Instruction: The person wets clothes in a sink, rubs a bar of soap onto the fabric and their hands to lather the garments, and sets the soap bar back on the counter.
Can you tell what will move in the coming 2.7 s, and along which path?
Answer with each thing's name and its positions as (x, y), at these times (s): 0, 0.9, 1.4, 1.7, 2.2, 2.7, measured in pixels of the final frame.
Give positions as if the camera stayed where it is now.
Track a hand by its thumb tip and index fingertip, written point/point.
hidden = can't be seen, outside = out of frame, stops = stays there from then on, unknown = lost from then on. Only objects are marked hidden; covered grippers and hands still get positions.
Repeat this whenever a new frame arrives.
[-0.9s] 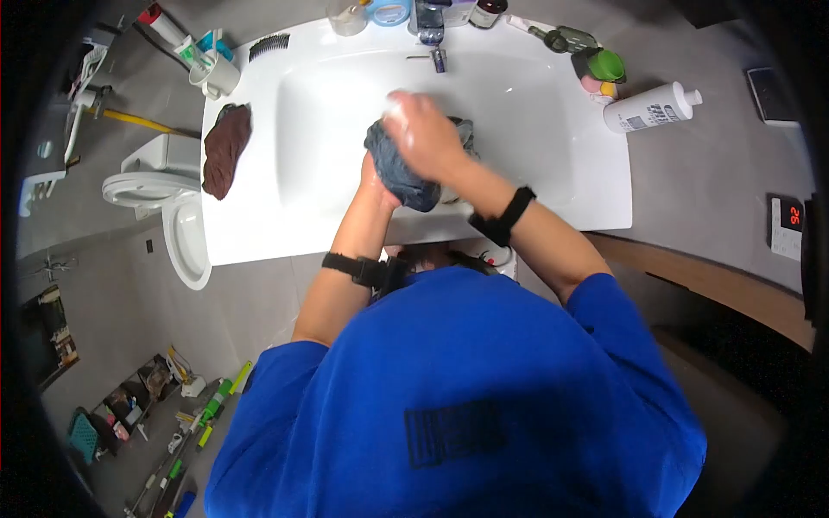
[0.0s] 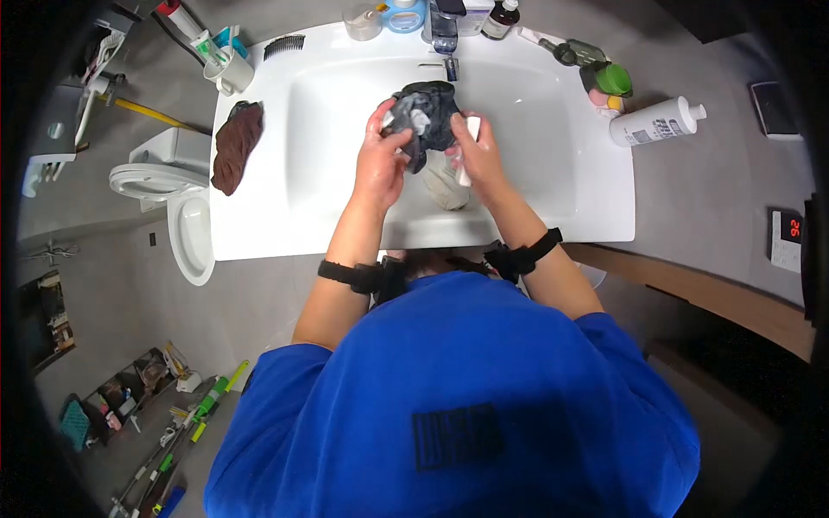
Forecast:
dark gray garment: (424, 120) (424, 139) (437, 170) (419, 132) (420, 159) (420, 157)
white soap bar: (470, 140) (487, 118) (430, 114) (475, 151) (577, 48) (591, 44)
left hand: (409, 129)/(395, 102) (388, 106)/(421, 109) (413, 121)/(434, 127) (388, 94)/(416, 93) (393, 121)/(414, 122) (392, 126)/(410, 124)
right hand: (454, 115)/(461, 114) (465, 116)/(488, 102) (412, 121)/(421, 112) (477, 118)/(461, 121) (588, 33)/(576, 33) (595, 34)/(587, 34)

